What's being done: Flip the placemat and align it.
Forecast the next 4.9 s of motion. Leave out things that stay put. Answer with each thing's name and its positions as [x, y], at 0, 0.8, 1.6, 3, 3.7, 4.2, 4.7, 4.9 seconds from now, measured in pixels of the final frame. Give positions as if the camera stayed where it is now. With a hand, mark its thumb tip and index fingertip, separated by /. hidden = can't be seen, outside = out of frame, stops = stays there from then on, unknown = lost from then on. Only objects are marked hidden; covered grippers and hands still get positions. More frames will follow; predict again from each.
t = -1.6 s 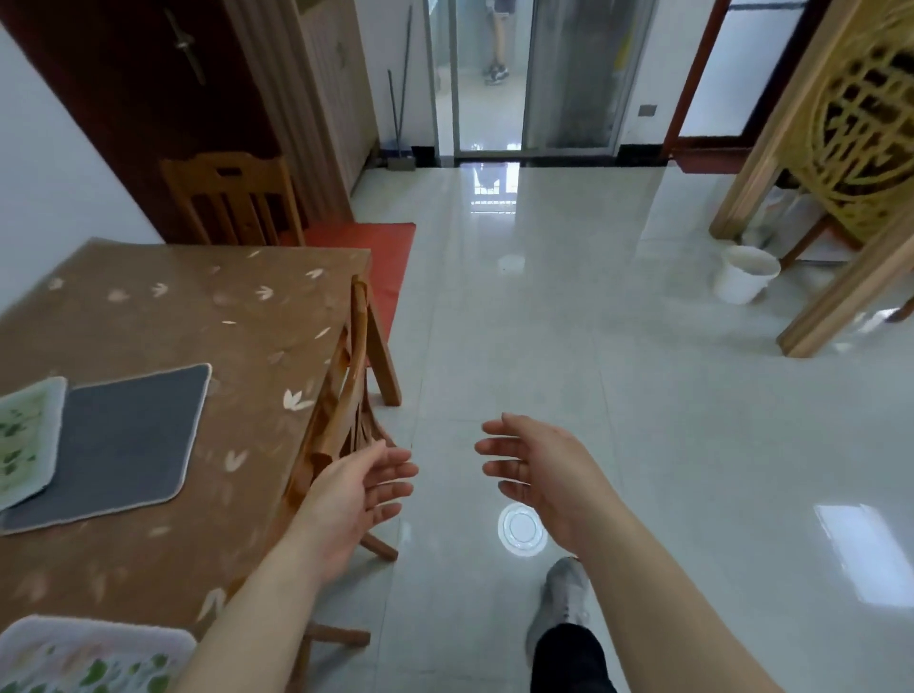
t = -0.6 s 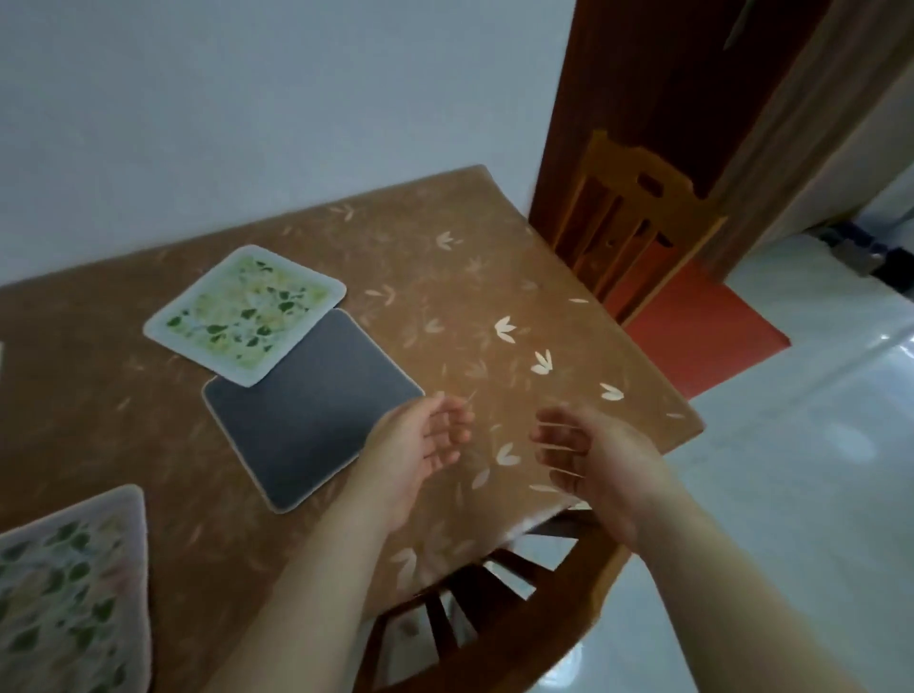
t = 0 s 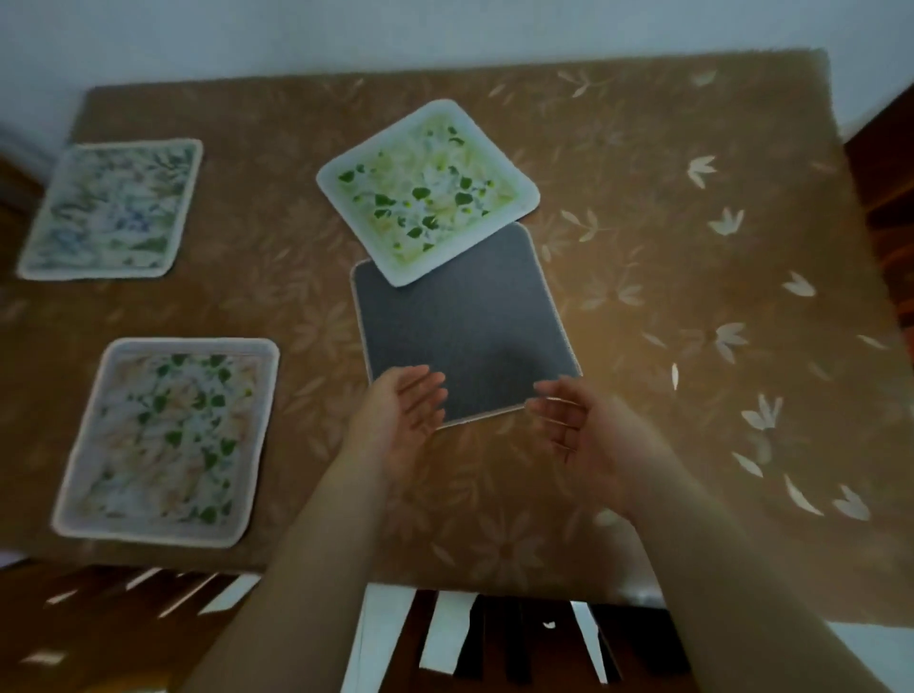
white floral "Beautiful" placemat with gray back: [463, 326] [469, 329] [373, 280] [516, 379] [505, 375] [556, 403] [570, 413] [566, 414]
left hand: [413, 374]/[432, 374] [402, 421]/[404, 420] [370, 328]/[381, 321] [541, 497]/[537, 485] [409, 350]/[405, 355] [451, 463]/[446, 476] [522, 320]/[496, 342] [534, 310]/[511, 334]
right hand: [553, 384]/[533, 392] [589, 345]/[577, 354] [577, 380]/[555, 387] [715, 411]/[694, 416] [644, 485]/[623, 479] [604, 483]/[587, 486] [652, 528]/[637, 528] [649, 524]/[634, 526]

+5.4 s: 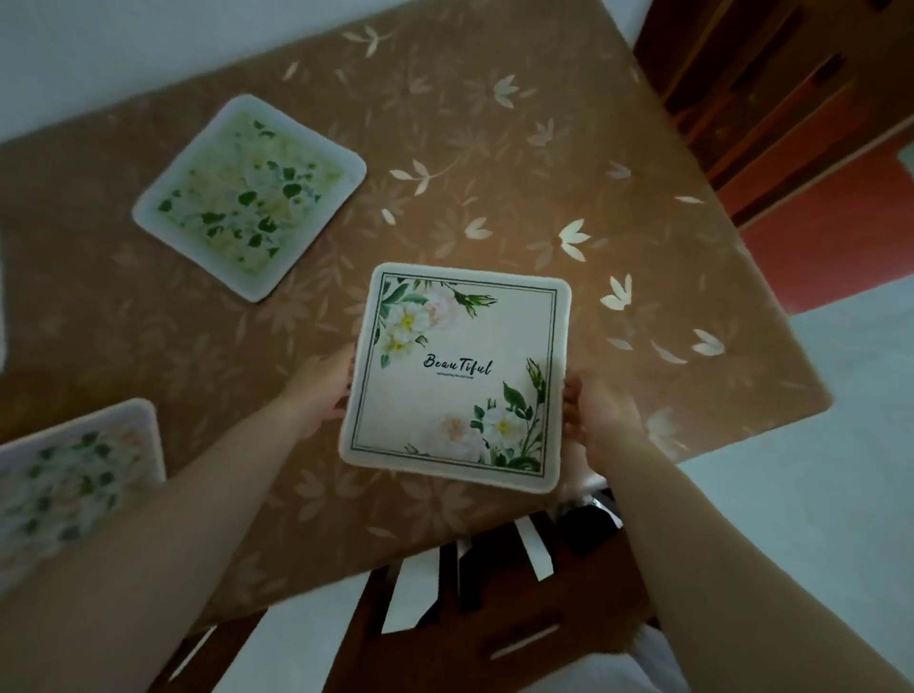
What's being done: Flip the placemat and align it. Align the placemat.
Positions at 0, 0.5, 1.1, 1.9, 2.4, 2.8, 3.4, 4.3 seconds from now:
white floral "Beautiful" placemat with gray back: [457, 374] [447, 388] stops
left hand: [361, 336]/[373, 369] [349, 429]/[377, 440] [323, 431]/[358, 438] [317, 450]/[353, 451] [319, 433]/[358, 447] [430, 342]/[475, 354] outside outside
right hand: [574, 386]/[559, 396] [556, 354]/[556, 361] [569, 385]/[560, 405] [565, 381]/[546, 393] [576, 361]/[552, 380] [759, 279]/[703, 308] outside outside

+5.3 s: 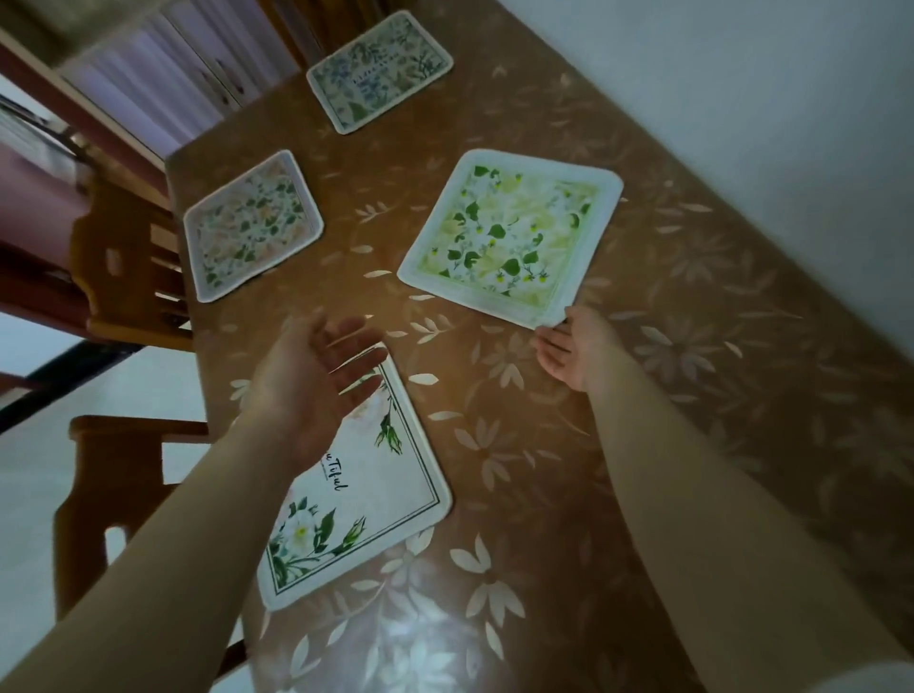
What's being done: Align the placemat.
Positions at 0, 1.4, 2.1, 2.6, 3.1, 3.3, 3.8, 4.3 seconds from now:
green and yellow floral placemat: [511, 234] [587, 670] [618, 598] [629, 551] [653, 565] [688, 590] [703, 623] [701, 630]
left hand: [324, 315]/[367, 328] outside outside [492, 646]/[526, 634] [518, 662]/[561, 653] [542, 682]/[587, 679] outside/[585, 683] outside/[589, 689]
right hand: [560, 312]/[542, 322] outside outside [774, 466]/[739, 489] [786, 481]/[744, 492] [830, 507]/[787, 520] [848, 552]/[809, 559] [854, 564]/[827, 576]

